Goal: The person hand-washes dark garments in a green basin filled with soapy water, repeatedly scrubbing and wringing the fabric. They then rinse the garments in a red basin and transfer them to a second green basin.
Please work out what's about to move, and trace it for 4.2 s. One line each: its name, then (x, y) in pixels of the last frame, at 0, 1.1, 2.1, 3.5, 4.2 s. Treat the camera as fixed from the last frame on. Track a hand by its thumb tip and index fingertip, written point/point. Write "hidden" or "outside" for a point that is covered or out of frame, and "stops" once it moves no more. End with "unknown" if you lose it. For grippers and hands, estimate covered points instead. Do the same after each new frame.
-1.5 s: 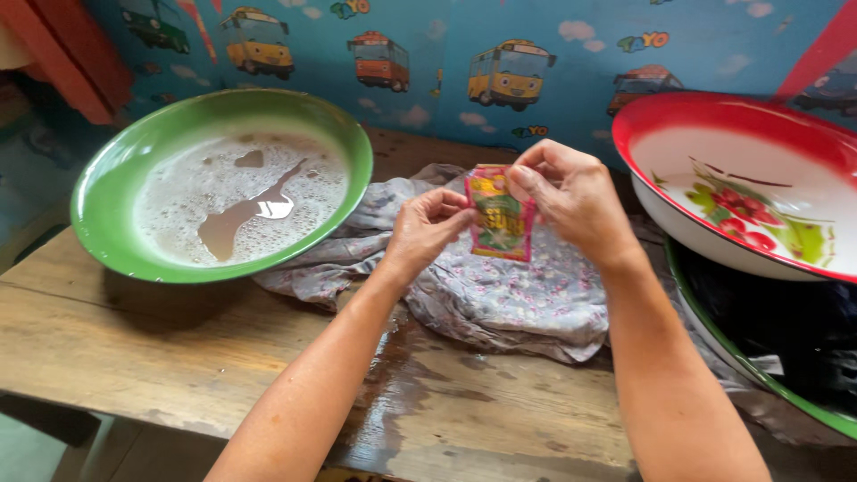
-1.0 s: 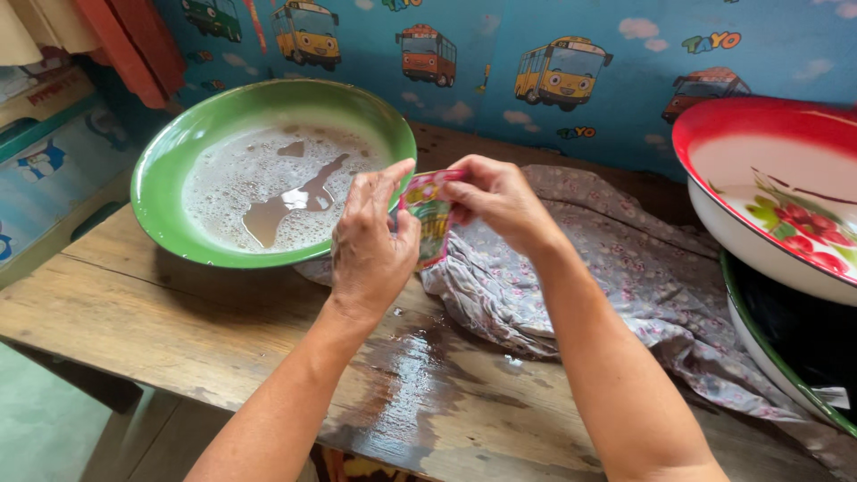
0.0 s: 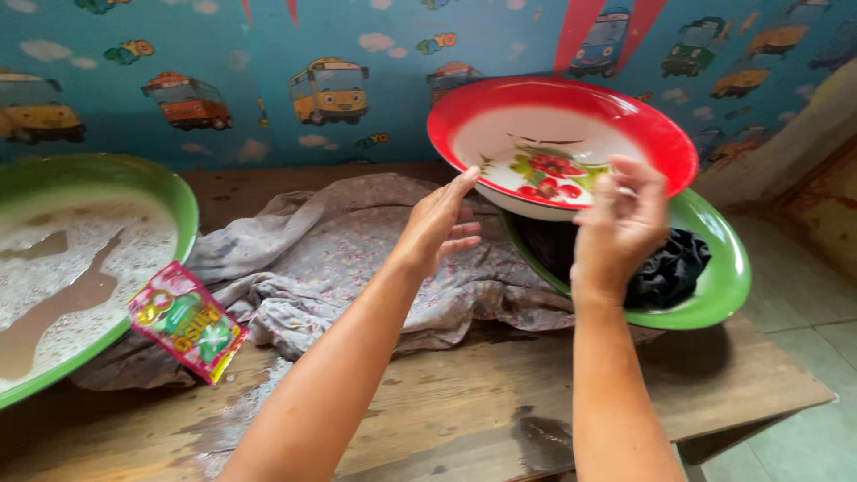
red and white floral basin: (560, 147) (576, 161) (461, 149) (337, 169) (611, 188)
green enamel basin with dark laundry: (629, 257) (612, 272) (512, 252) (371, 257) (371, 257)
left hand: (470, 174)/(463, 182) (485, 198)/(492, 204) (360, 184)/(372, 189) (227, 204)/(249, 213) (531, 210)/(534, 205)
right hand: (605, 179)/(614, 168) (700, 249)/(726, 256) (604, 230)/(612, 225) (484, 175)/(474, 178) (721, 233)/(730, 223)

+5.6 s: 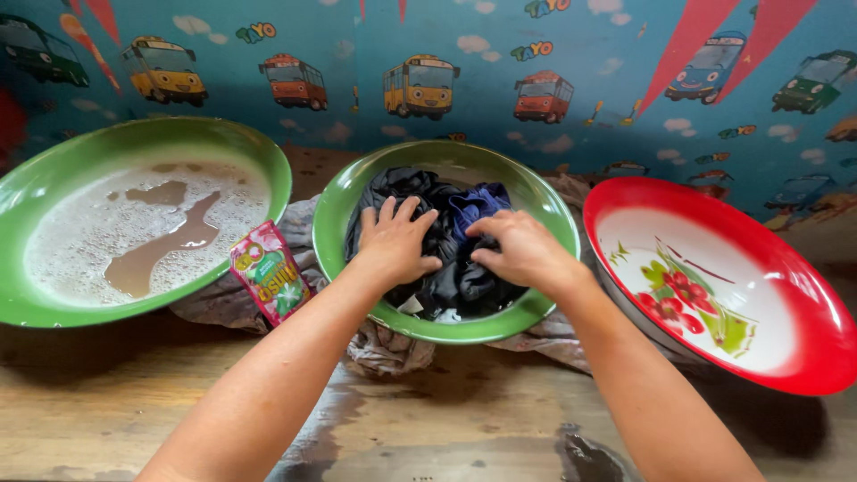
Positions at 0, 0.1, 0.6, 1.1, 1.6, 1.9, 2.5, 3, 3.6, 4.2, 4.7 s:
black garment: (442, 268) (437, 267) (432, 253) (437, 260) (426, 263) (420, 252) (432, 276) (426, 257) stops
small navy blue garment: (477, 206) (477, 205) (478, 203) (486, 209) (451, 228) (449, 225) (452, 212) (455, 198) (461, 221) (452, 241) (439, 239)
left hand: (442, 259)/(435, 209) (436, 273)/(428, 213) (426, 262)/(415, 232) (450, 223)/(455, 198) (429, 216)/(427, 204) (431, 206)/(433, 190) (448, 222)/(444, 221) (434, 166)/(442, 181) (452, 176)/(454, 189) (451, 196)/(447, 198) (430, 181)/(445, 195)
right hand: (475, 252)/(471, 233) (465, 262)/(464, 243) (456, 245)/(460, 241) (503, 172)/(491, 167) (452, 215)/(454, 207) (454, 207)/(453, 198) (460, 225)/(465, 211) (465, 166)/(459, 155) (473, 156)/(480, 164) (465, 220)/(462, 203) (432, 172)/(436, 185)

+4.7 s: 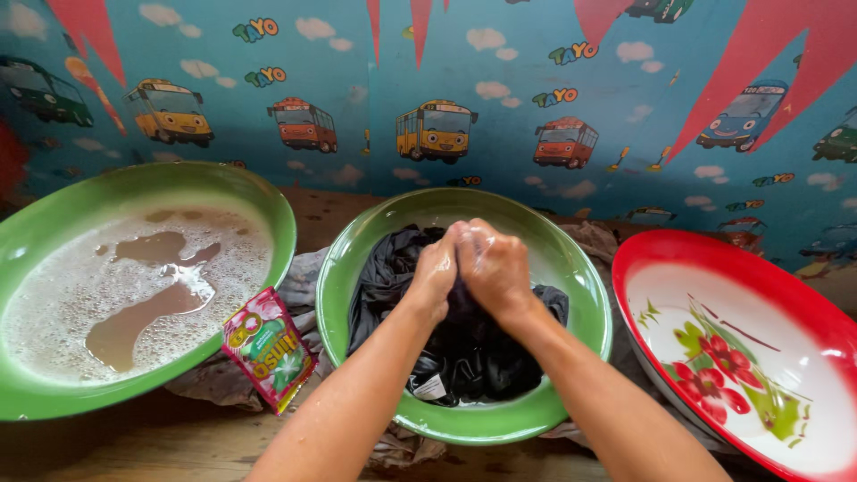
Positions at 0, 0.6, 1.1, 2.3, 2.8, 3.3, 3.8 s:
small navy blue garment: (461, 288) (509, 228) (463, 277) (460, 274) (477, 273) (447, 281) (507, 242)
left hand: (450, 228)/(466, 241) (484, 253)/(479, 239) (452, 226)/(463, 238) (451, 220)/(468, 235) (463, 233)/(465, 231) (432, 241)/(443, 252) (483, 230)/(477, 211)
right hand: (458, 228)/(461, 240) (528, 186)/(528, 142) (467, 225)/(477, 233) (462, 231)/(468, 242) (473, 245)/(467, 213) (447, 238)/(456, 244) (531, 212)/(531, 191)

